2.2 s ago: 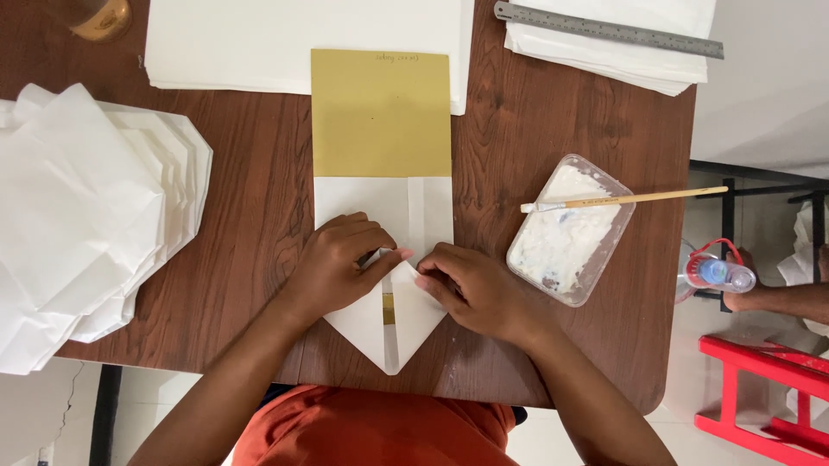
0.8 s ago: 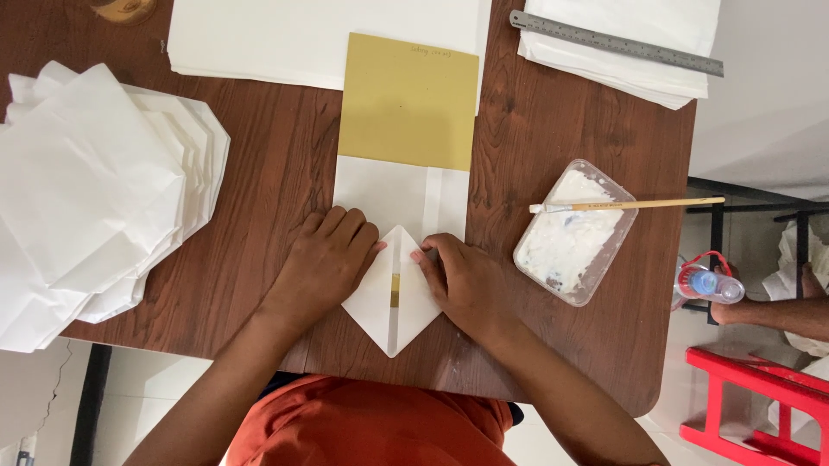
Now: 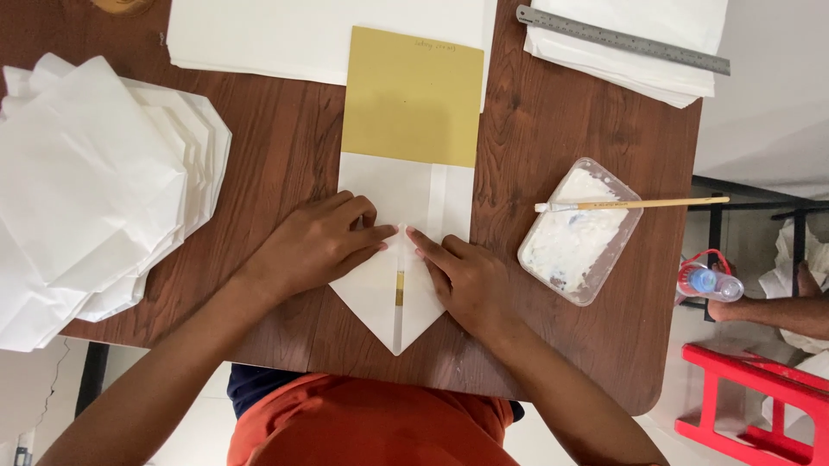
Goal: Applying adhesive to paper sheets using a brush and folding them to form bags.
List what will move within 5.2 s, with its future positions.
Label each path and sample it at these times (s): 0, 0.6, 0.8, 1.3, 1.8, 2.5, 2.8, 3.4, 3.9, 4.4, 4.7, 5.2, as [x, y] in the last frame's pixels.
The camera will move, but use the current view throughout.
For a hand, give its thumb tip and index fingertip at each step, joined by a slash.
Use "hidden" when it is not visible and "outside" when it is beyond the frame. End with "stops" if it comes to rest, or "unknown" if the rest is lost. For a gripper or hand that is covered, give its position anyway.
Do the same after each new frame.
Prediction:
white paper bag with yellow card insert: [407, 189] [407, 188] [407, 189] [403, 198] [402, 196] [411, 196] [403, 196] [399, 206] [394, 205] stops
left hand: [382, 240]/[382, 237] [384, 242]/[403, 229] [379, 244]/[402, 227] [379, 247]/[405, 226] [383, 261]/[400, 227] [381, 249]/[388, 232] [381, 252]/[376, 252] [364, 269]/[380, 250] [364, 269]/[371, 266] [352, 272]/[359, 274] [351, 271]/[356, 272] [362, 291]/[361, 290]
right hand: [429, 251]/[409, 235] [429, 254]/[406, 232] [432, 261]/[416, 238] [383, 425]/[380, 336] [607, 314]/[596, 328] [477, 301]/[477, 282] [435, 261]/[433, 245] [426, 266]/[418, 261] [424, 267]/[417, 254] [424, 269]/[416, 262] [432, 269]/[417, 268] [435, 276]/[428, 286]

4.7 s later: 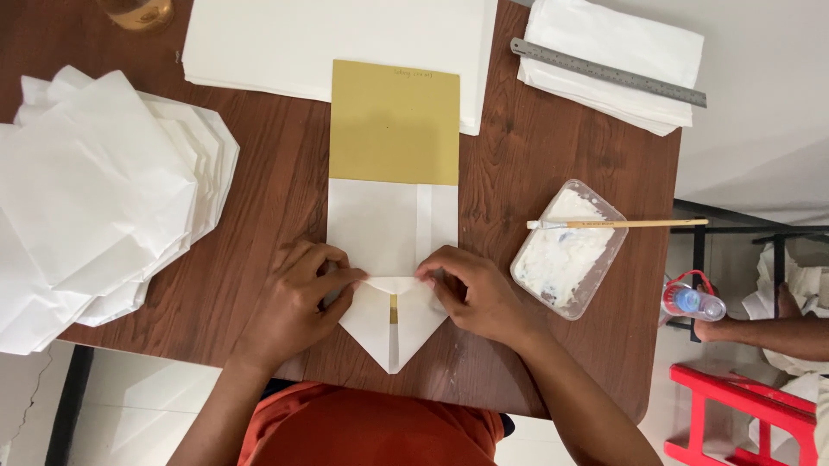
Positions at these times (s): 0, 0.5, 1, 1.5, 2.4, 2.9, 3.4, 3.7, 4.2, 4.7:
left hand: [352, 280]/[357, 280] [362, 300]/[361, 298] [376, 284]/[373, 283] [371, 294]/[366, 284] [384, 297]/[366, 281] [364, 283]/[361, 282] [350, 273]/[351, 264] [350, 276]/[350, 271] [351, 275]/[353, 273] [390, 262]/[380, 262]
right hand: [430, 279]/[416, 277] [433, 286]/[426, 296] [410, 274]/[417, 257] [415, 287]/[418, 257] [415, 273]/[411, 261] [405, 291]/[413, 264] [420, 275]/[416, 264] [418, 278]/[415, 270] [414, 286]/[412, 280] [456, 286]/[434, 272]

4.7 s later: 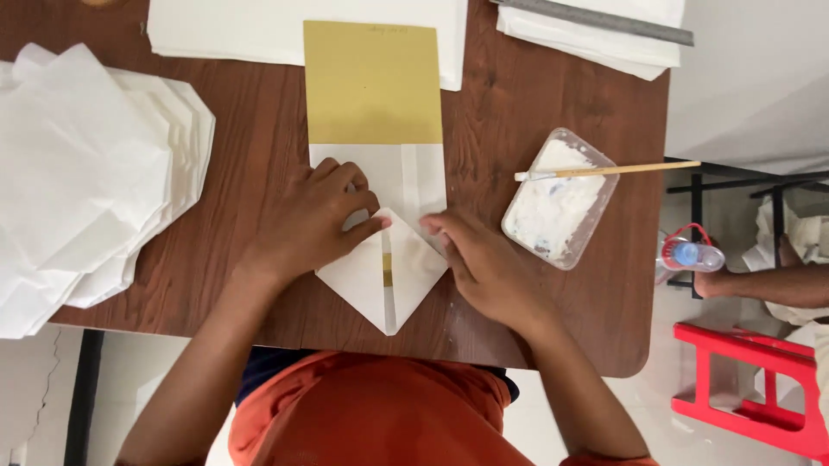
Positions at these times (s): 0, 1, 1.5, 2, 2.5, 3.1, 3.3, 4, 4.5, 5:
white paper bag with yellow card insert: [378, 175] [385, 159] [388, 161] [390, 165] [378, 157] [379, 159] [379, 160] [378, 158] stops
wooden-handled glue brush: [607, 170] [656, 156] [749, 194] [748, 185] [672, 190] [522, 258] [491, 271] [520, 232] [515, 223] [535, 250]
left hand: [378, 220]/[368, 221] [396, 214]/[392, 214] [398, 216]/[373, 209] [403, 205]/[372, 204] [393, 211]/[385, 212] [392, 207]/[378, 205] [392, 207]/[379, 203] [392, 208]/[377, 205] [389, 193]/[376, 205] [390, 210]/[380, 208]
right hand: [445, 237]/[423, 226] [698, 132]/[677, 145] [761, 186]/[721, 197] [774, 184]/[737, 190] [773, 189]/[734, 206] [517, 257]/[520, 257] [488, 279]/[490, 271] [519, 231]/[515, 229] [517, 221]/[518, 221] [548, 262]/[553, 258]

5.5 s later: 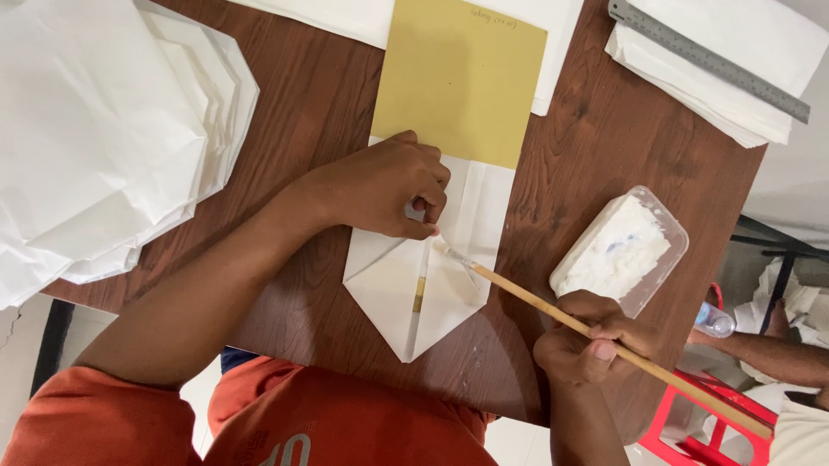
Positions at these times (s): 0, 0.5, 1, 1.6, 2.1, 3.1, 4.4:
wooden-handled glue brush: [602, 340] [635, 354] [584, 368] [628, 318] [628, 301] [618, 284] [693, 290]
left hand: [435, 236]/[418, 232] [433, 233]/[413, 228] [444, 219]/[405, 220] [441, 230]/[422, 230] [437, 231]/[428, 233] [436, 231]/[424, 234] [451, 210]/[408, 239]
right hand: [611, 345]/[602, 329] [629, 347]/[610, 332] [580, 368]/[569, 357] [654, 332]/[631, 314] [650, 311]/[627, 294] [646, 292]/[621, 287] [756, 307]/[722, 309]

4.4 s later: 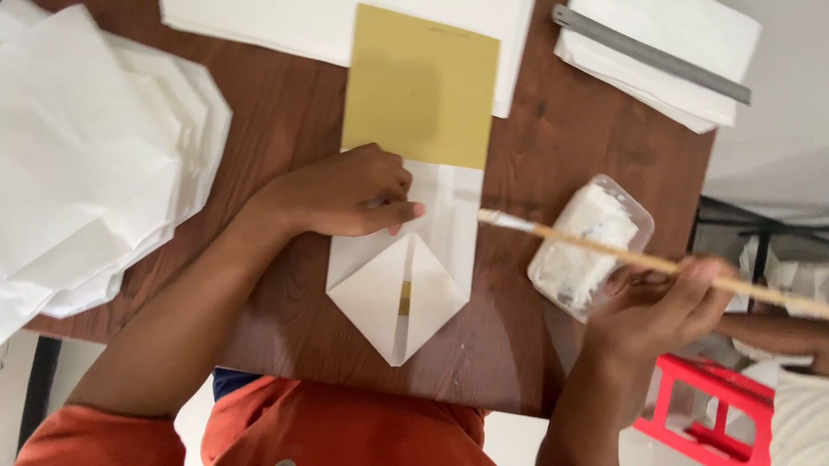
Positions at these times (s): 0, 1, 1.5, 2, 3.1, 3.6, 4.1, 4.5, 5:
white paper bag with yellow card insert: [409, 185] [412, 196] [406, 200] [414, 192] [417, 191] [416, 193] [415, 198] [418, 200] [419, 194]
left hand: [420, 208]/[383, 241] [366, 278]/[369, 274] [361, 273]/[369, 272] [364, 268]/[377, 275] [396, 284]/[389, 278] [412, 304]/[393, 282] [403, 301]/[388, 282] [406, 301]/[408, 309] [414, 301]/[414, 297]
right hand: [708, 271]/[681, 277] [701, 274]/[655, 273] [590, 302]/[585, 298] [441, 276]/[437, 272] [426, 272]/[451, 263] [433, 261]/[448, 259] [428, 293]/[447, 266] [448, 285]/[451, 268] [446, 277]/[445, 274]

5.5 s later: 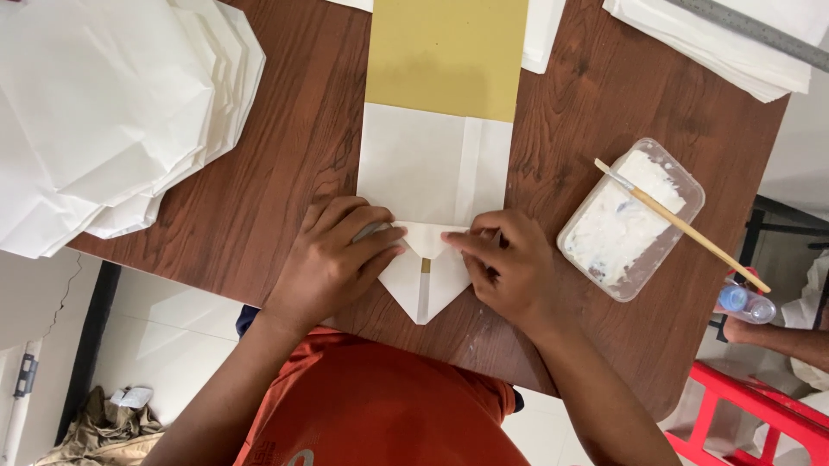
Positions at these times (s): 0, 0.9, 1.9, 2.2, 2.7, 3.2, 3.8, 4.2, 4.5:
white paper bag with yellow card insert: [437, 140] [435, 139] [439, 132] [439, 137] [440, 136] [438, 138] [439, 143] [443, 131] [425, 83]
left hand: [397, 241]/[396, 235] [418, 251]/[397, 243] [425, 238]/[403, 229] [424, 242]/[418, 230] [410, 234]/[412, 235] [408, 239]/[413, 231] [389, 211]/[377, 164] [385, 183]/[408, 166] [370, 129]/[346, 73]
right hand: [465, 236]/[447, 241] [441, 237]/[454, 205] [473, 212]/[469, 195] [449, 219]/[472, 195] [427, 245]/[467, 194] [439, 237]/[465, 199] [475, 225]/[498, 189] [483, 228]/[508, 186] [485, 231]/[489, 199]

